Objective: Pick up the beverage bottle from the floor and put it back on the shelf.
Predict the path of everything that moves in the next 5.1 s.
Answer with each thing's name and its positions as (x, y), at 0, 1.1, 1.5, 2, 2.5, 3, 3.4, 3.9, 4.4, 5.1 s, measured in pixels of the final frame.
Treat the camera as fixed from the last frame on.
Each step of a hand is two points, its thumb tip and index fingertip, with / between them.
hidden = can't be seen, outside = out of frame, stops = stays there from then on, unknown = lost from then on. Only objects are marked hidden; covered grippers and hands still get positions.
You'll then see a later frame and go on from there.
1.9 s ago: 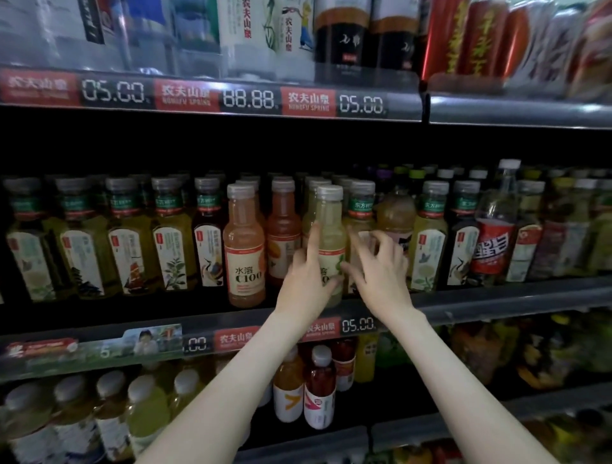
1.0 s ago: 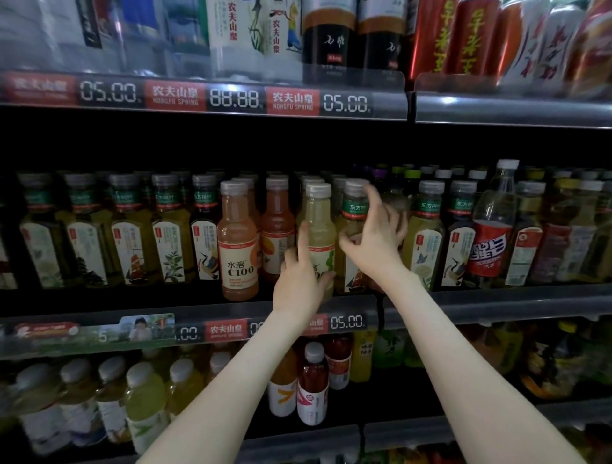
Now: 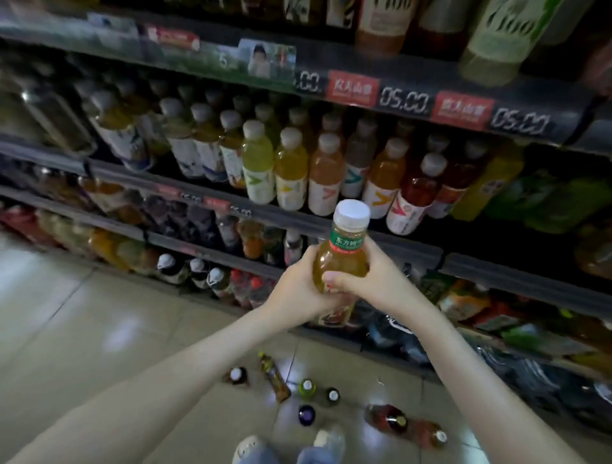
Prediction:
amber tea bottle with red ship label: (341, 263) (107, 94) outside outside outside outside outside stops
left hand: (354, 299)/(337, 253) (92, 135)/(69, 47) outside outside outside outside (183, 24)/outside (545, 210)/(585, 134) outside outside
right hand: (319, 280)/(330, 242) (79, 128)/(101, 99) outside outside outside outside outside (609, 239)/outside outside outside

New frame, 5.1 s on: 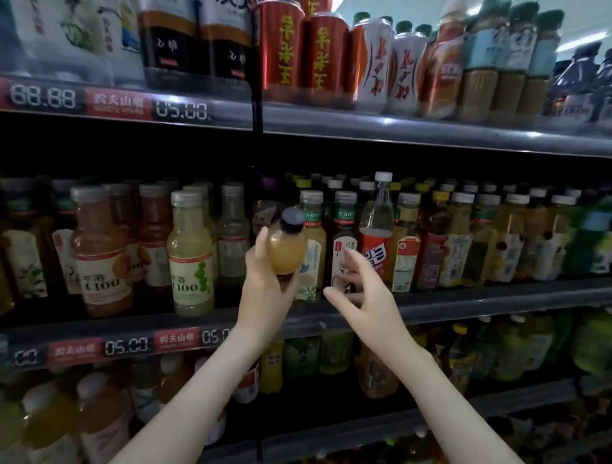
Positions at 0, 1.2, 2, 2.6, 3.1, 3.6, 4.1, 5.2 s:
peach drink bottle with black cap: (286, 244) outside hidden hidden hidden hidden hidden hidden
yellow jasmine tea bottle with flower label: (311, 247) (311, 247) (311, 247) (311, 247) (311, 247) (305, 246) (276, 255) outside
dark tea bottle with crane label: (343, 241) (343, 241) (343, 241) (343, 241) (343, 241) (343, 239) (331, 241) (125, 425)
left hand: (303, 270)/(268, 225) outside outside (295, 329)/(296, 312) (312, 271)/(296, 239) (329, 268)/(291, 239) (302, 275)/(262, 249) outside
right hand: (322, 286)/(341, 241) outside outside (335, 322)/(351, 291) (331, 278)/(347, 243) (325, 265)/(356, 218) (314, 261)/(346, 225) outside/(141, 386)

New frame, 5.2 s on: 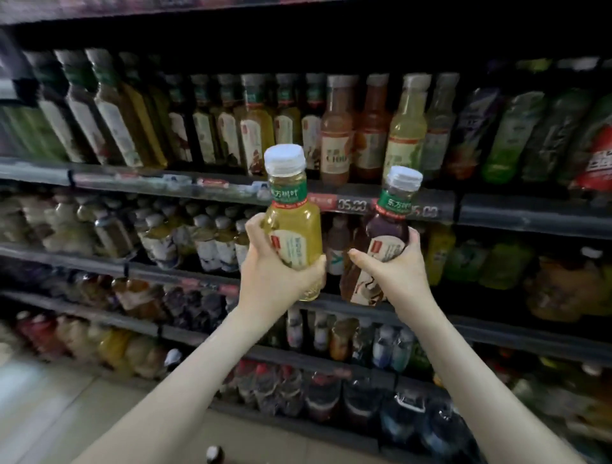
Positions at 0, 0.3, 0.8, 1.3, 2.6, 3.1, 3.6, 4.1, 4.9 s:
yellow jasmine tea bottle with flower label: (293, 225) (239, 255) (203, 226) (96, 164) (167, 135) (201, 126) (211, 126) (205, 123) (206, 122)
dark tea bottle with crane label: (381, 239) (322, 258) (277, 226) (207, 154) (280, 133) (309, 135) (315, 136) (319, 138) (296, 127)
left hand: (326, 258)/(277, 222) (269, 280)/(228, 240) (235, 244)/(190, 210) (132, 188)/(91, 158) (192, 161)/(166, 124) (226, 148)/(199, 114) (234, 148)/(205, 113) (229, 143)/(203, 114) (227, 135)/(213, 131)
right hand: (348, 252)/(385, 221) (292, 267)/(332, 242) (249, 237)/(283, 208) (174, 165)/(213, 140) (245, 139)/(288, 116) (281, 141)/(323, 123) (293, 166)/(327, 139) (294, 168)/(328, 148) (259, 147)/(281, 124)

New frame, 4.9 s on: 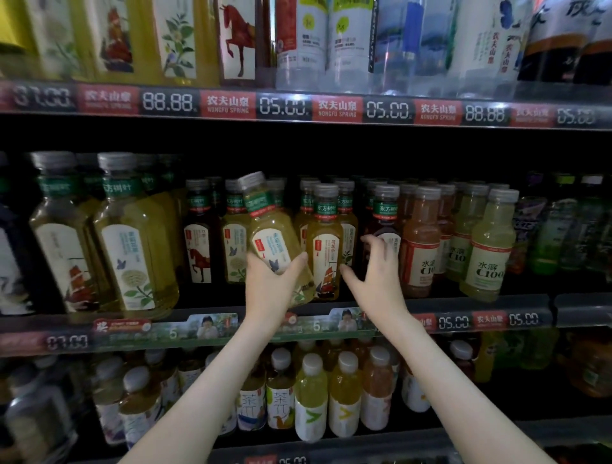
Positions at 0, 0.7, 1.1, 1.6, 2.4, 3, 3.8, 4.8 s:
amber tea bottle with red ship label: (324, 244) (319, 242) (320, 243) (320, 243) (320, 243) (322, 244) (312, 241) (312, 241)
yellow jasmine tea bottle with flower label: (275, 241) (218, 255) (305, 257) (266, 261) (233, 246) stops
left hand: (305, 255)/(272, 249) (258, 273)/(217, 257) (321, 297)/(275, 252) (241, 290)/(210, 231) (183, 297)/(172, 251) (254, 269)/(211, 223) (302, 296)/(289, 266) outside
right hand: (340, 264)/(362, 236) (298, 271)/(334, 251) (309, 268)/(312, 237) (241, 293)/(270, 245) (225, 273)/(241, 242) (301, 277)/(334, 257) (356, 296)/(364, 276) outside

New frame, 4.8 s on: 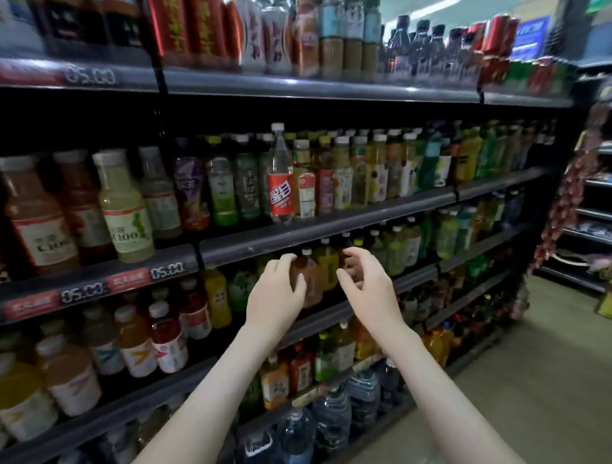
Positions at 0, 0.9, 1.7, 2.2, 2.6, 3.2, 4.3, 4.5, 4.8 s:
green tea bottle with bird and leaf label: (304, 182) (302, 173) (330, 214) (209, 363) outside outside outside outside outside
left hand: (301, 271)/(295, 250) (317, 187)/(312, 156) (349, 211)/(340, 193) (254, 361)/(208, 374) outside outside outside outside outside
right hand: (339, 269)/(341, 249) (355, 192)/(350, 177) (356, 242)/(330, 217) (223, 415)/(220, 368) outside outside outside outside outside

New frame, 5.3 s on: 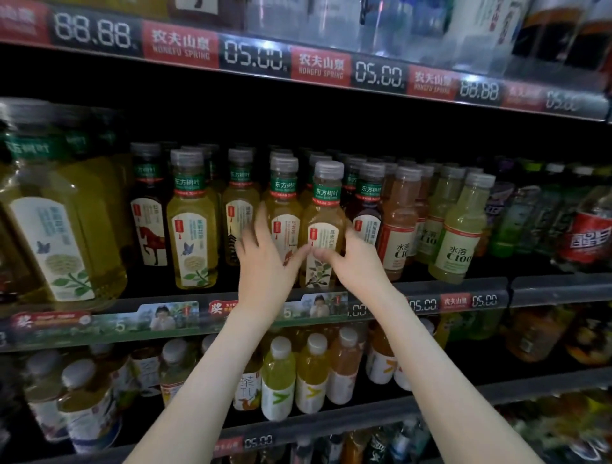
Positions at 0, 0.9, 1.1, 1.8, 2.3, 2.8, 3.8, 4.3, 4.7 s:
left hand: (311, 243)/(262, 203) (401, 263)/(394, 215) (498, 274)/(501, 238) outside outside outside outside outside outside
right hand: (314, 248)/(329, 222) (400, 261)/(408, 225) (518, 266)/(524, 245) outside outside outside outside outside outside

